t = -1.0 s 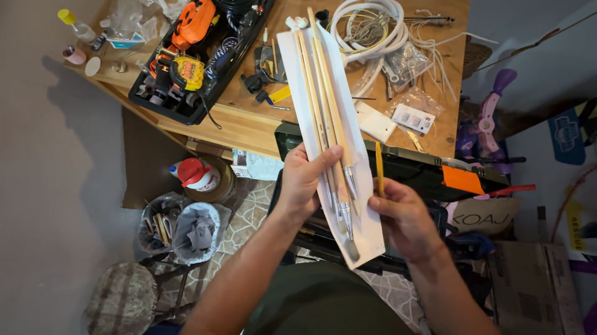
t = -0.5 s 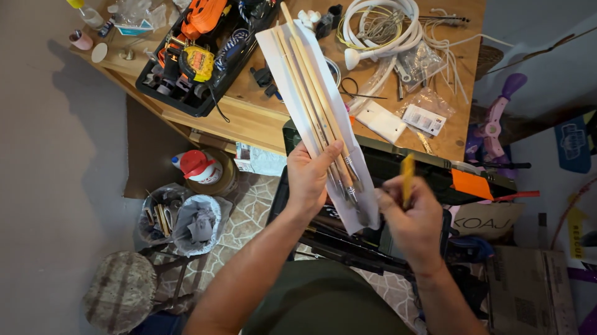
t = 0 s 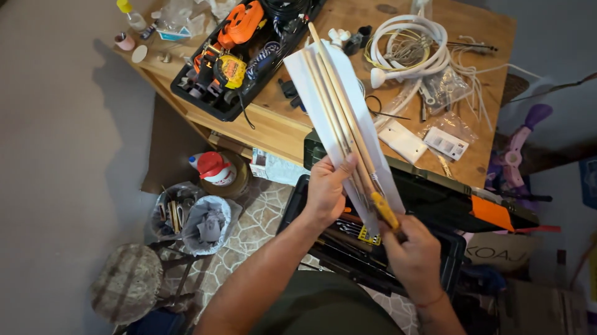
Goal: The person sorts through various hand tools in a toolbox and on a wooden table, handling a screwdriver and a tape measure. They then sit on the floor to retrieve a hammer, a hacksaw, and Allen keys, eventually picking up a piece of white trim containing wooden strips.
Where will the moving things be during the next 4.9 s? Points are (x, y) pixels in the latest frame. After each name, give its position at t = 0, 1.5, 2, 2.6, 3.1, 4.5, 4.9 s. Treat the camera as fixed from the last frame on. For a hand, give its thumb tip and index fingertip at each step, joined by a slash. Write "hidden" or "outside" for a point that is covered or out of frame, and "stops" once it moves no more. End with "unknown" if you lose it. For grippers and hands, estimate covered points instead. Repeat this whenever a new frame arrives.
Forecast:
white paper sleeve with paintbrushes: (343, 135) (344, 140) (286, 113) (283, 115) (290, 123) (293, 131) (348, 127)
long wooden flat paintbrush: (347, 140) (375, 171) (371, 191) (378, 193) (380, 196) hidden (426, 254)
long wooden paintbrush: (346, 114) (347, 115) (277, 92) (271, 92) (277, 95) (280, 105) (358, 103)
yellow utility knife: (386, 212) (443, 230) (497, 273) (494, 269) (484, 279) hidden (400, 174)
left hand: (354, 158)/(357, 150) (343, 146)/(355, 146) (284, 120)/(294, 126) (289, 132)/(301, 138) (299, 134)/(301, 133) (305, 137)/(308, 135) (349, 161)/(335, 132)
right hand: (382, 227)/(385, 215) (422, 243)/(419, 240) (461, 269)/(450, 273) (460, 272)/(450, 266) (444, 272)/(441, 260) unknown

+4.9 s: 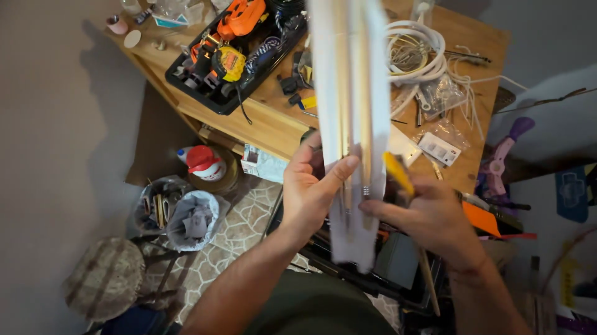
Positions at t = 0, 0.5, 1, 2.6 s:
white paper sleeve with paintbrushes: (352, 126) (359, 142) (373, 153) (375, 157)
long wooden flat paintbrush: (422, 256) (398, 246) (402, 247) hidden
long wooden paintbrush: (365, 102) (373, 105) (348, 97) (440, 214)
left hand: (353, 160)/(338, 130) (359, 178)/(360, 161) (359, 172)/(360, 171) (379, 168)/(376, 169)
right hand: (367, 208)/(374, 198) (369, 190)/(382, 207) (376, 195)/(383, 204) (519, 319)/(527, 290)

